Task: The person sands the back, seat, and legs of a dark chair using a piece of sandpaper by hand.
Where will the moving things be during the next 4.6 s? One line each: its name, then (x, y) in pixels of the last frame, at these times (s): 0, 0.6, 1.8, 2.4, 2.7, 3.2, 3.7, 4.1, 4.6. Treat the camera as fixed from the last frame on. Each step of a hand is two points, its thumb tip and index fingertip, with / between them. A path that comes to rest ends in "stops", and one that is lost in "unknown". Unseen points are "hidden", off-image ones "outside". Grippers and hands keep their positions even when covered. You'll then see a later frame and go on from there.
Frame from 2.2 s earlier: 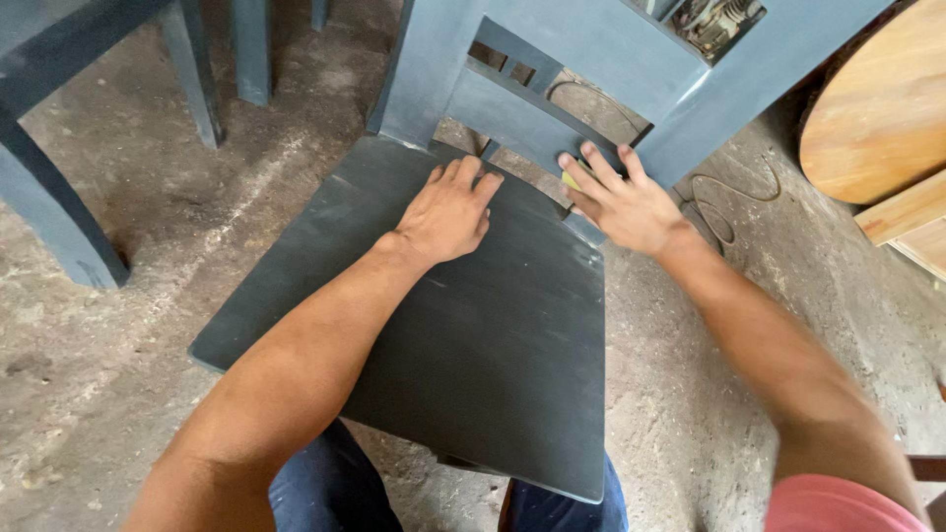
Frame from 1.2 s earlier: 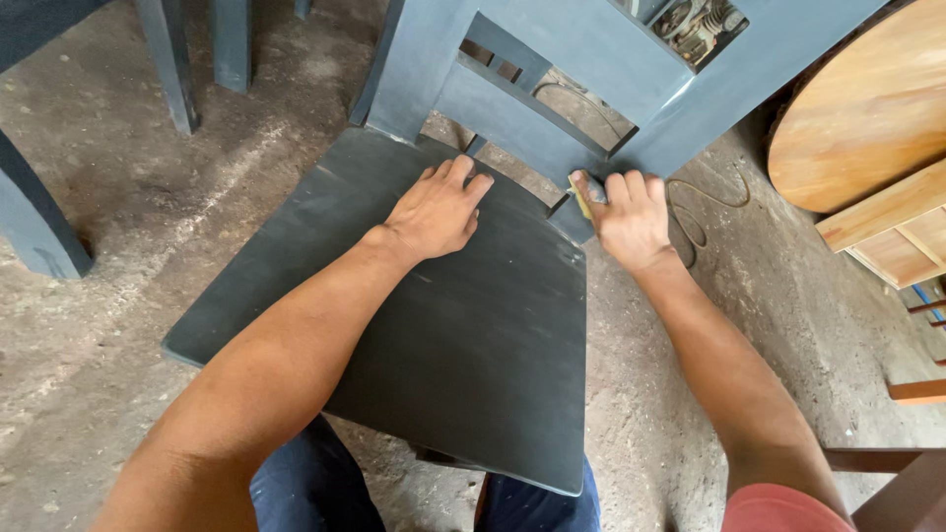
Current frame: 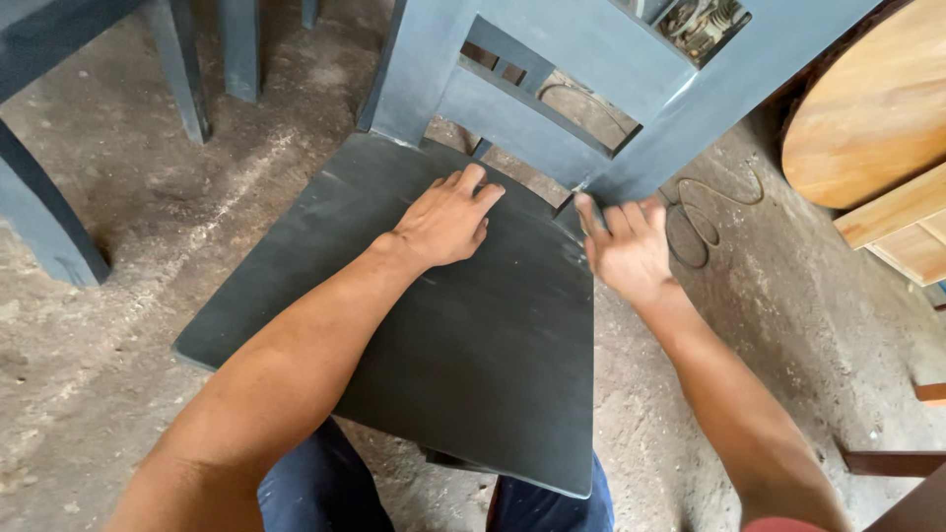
yellow and gray sandpaper: (590, 216) (592, 205) (592, 200) (580, 205) (561, 155) (592, 202) (553, 274) (462, 185) (521, 210)
left hand: (480, 225)/(495, 192) (479, 226)/(496, 189) (475, 222)/(490, 181) (475, 217)/(487, 182) (470, 216)/(473, 195) (453, 198)/(449, 183) (496, 217)/(480, 176) (456, 172)/(465, 186) (481, 166)/(489, 163)
right hand: (591, 239)/(584, 199) (595, 224)/(581, 194) (603, 214)/(579, 187) (591, 223)/(571, 195) (563, 166)/(563, 147) (581, 225)/(553, 199) (564, 269)/(565, 264) (597, 273)/(595, 263) (537, 283)/(534, 284)

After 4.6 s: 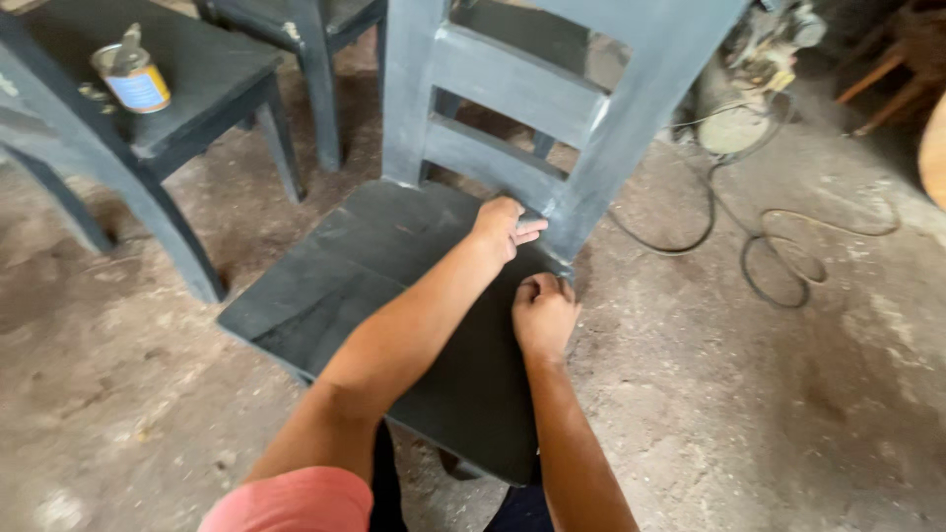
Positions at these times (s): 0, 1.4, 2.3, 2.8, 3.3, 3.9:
yellow and gray sandpaper: (523, 222) (494, 214) (640, 37) (614, 116) (576, 178) (541, 235)
left hand: (483, 187)/(491, 184) (495, 227)/(499, 206) (601, 81)/(616, 57) (624, 141)/(648, 93) unknown
right hand: (531, 282)/(529, 283) (531, 277)/(530, 280) (533, 275)/(529, 278) (528, 275)/(524, 278) (523, 279)/(520, 284) (551, 261)/(563, 250)

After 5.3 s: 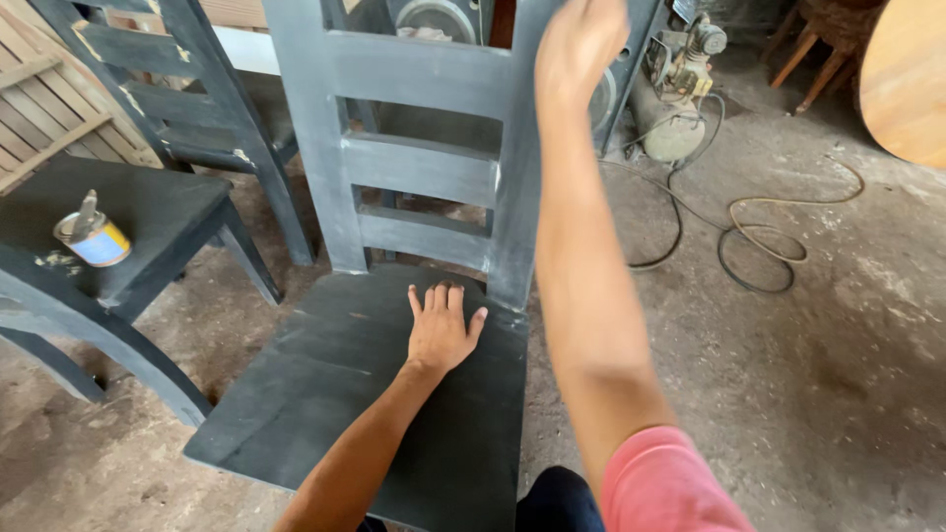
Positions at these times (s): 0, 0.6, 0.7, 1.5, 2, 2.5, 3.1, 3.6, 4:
dark blue-gray wooden chair: (396, 337) (396, 337) (396, 337) (396, 337) (396, 337) (401, 365) (465, 411) (527, 367) (516, 313)
yellow and gray sandpaper: hidden (570, 295) (553, 312) (526, 397) (564, 422) (630, 377) (742, 299) (835, 364) (782, 182)
left hand: (483, 310)/(458, 288) (473, 295)/(451, 274) (473, 296)/(450, 276) (469, 290)/(449, 273) (460, 375)/(449, 346) (311, 476)/(263, 487) (350, 475)/(355, 458) (398, 352)/(418, 349) (509, 415)/(473, 342)
right hand: (576, 21)/(580, 7) (565, 301)/(561, 302) (552, 316)/(548, 323) (531, 399)/(523, 392) (575, 426)/(560, 429) (513, 175)/(527, 173) (687, 277)/(699, 268) (766, 317)/(800, 312) (726, 168)/(765, 168)

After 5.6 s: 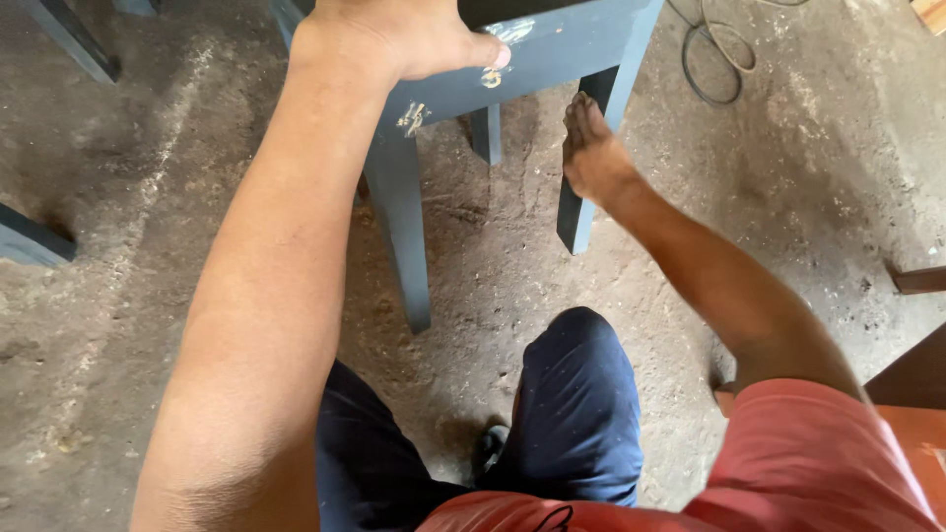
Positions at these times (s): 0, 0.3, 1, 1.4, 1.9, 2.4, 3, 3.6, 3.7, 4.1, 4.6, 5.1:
dark blue-gray wooden chair: (480, 30) (480, 30) (480, 30) (480, 30) (480, 30) (480, 30) (480, 30) (480, 30) (480, 30) outside (468, 22) (453, 23)
yellow and gray sandpaper: (579, 106) (577, 101) (571, 91) (588, 88) (567, 158) (570, 115) (573, 51) (585, 96) (546, 49) (497, 44) (405, 4) (589, 128)
left hand: (502, 59)/(455, 21) (497, 56)/(452, 11) (493, 42)/outside (494, 53)/outside (488, 19)/(413, 5) outside outside (495, 4)/outside (498, 42)/outside (496, 52)/(487, 13) outside (584, 160)/(583, 130)
right hand: (596, 165)/(573, 127) (584, 240)/(567, 200) (574, 134)/(566, 110) (591, 160)/(593, 165) (574, 169)/(571, 159) (396, 115)/(401, 78) (571, 77)/(565, 56) (596, 87)/(602, 83) (570, 25)/(570, 21) outside outside outside

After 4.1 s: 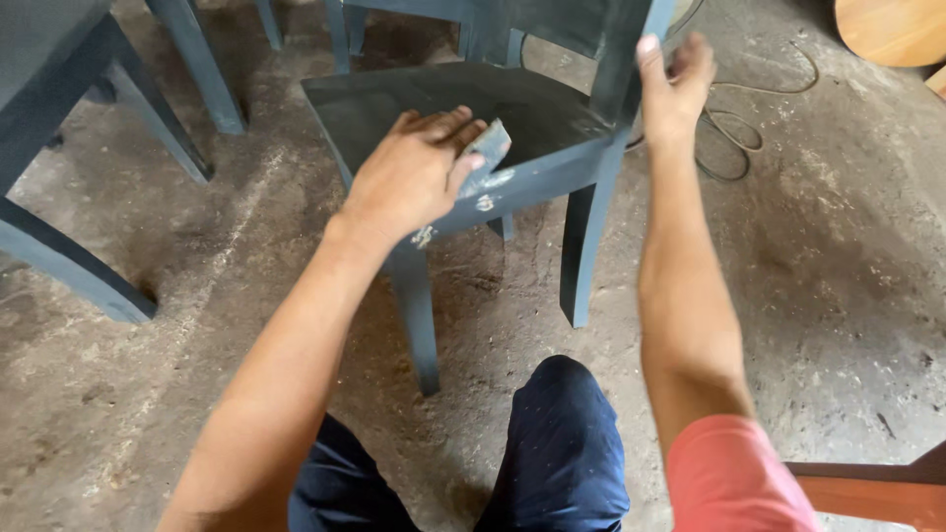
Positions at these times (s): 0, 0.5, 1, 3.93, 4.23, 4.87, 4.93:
dark blue-gray wooden chair: (495, 115) (470, 135) (459, 137) (436, 132) (457, 107) (467, 82) (467, 82)
yellow and gray sandpaper: (483, 154) (410, 134) (577, 209) (507, 320) (382, 61) (401, 69) (414, 71)
left hand: (482, 160)/(476, 133) (403, 125)/(390, 103) (576, 236)/(573, 212) (510, 323)/(510, 334) (365, 56)/(363, 62) (387, 88)/(388, 91) (393, 91)/(390, 95)
right hand: (635, 45)/(651, 48) (593, 92)/(603, 70) (597, 78)/(602, 66) (586, 59)/(602, 70) (588, 64)/(598, 57) (397, 87)/(416, 54) (398, 87)/(426, 44)

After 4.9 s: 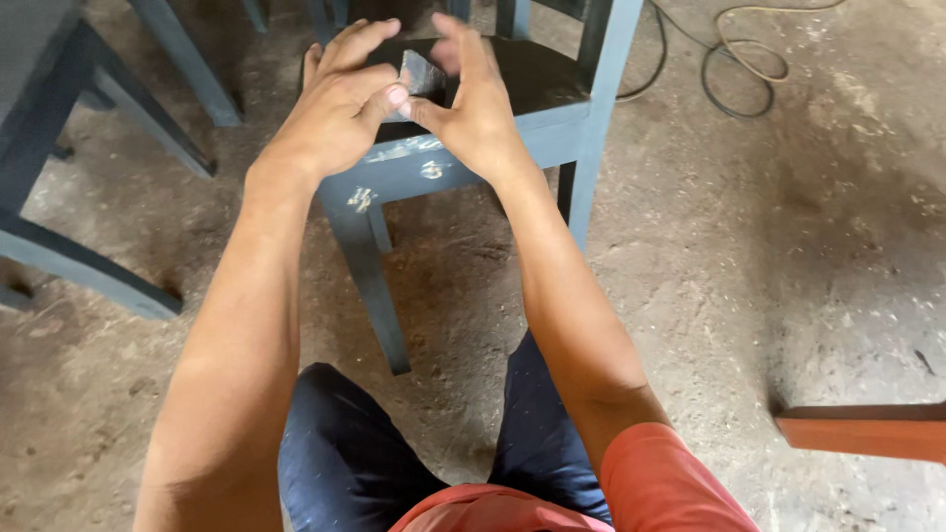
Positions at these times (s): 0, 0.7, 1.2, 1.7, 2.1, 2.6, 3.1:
yellow and gray sandpaper: (420, 77) (593, 179) (609, 112) (566, 160) (613, 131) (631, 77) (612, 61)
left hand: (400, 101)/(398, 104) (423, 81)/(370, 46) (420, 81)/(371, 48) (423, 80)/(373, 44) (419, 80)/(366, 49) (422, 86)/(371, 54) (421, 85)/(370, 56)
right hand: (404, 98)/(428, 48) (588, 189)/(581, 161) (581, 130)/(587, 101) (568, 164)/(569, 145) (590, 149)/(592, 128) (617, 84)/(639, 68) (591, 82)/(606, 75)

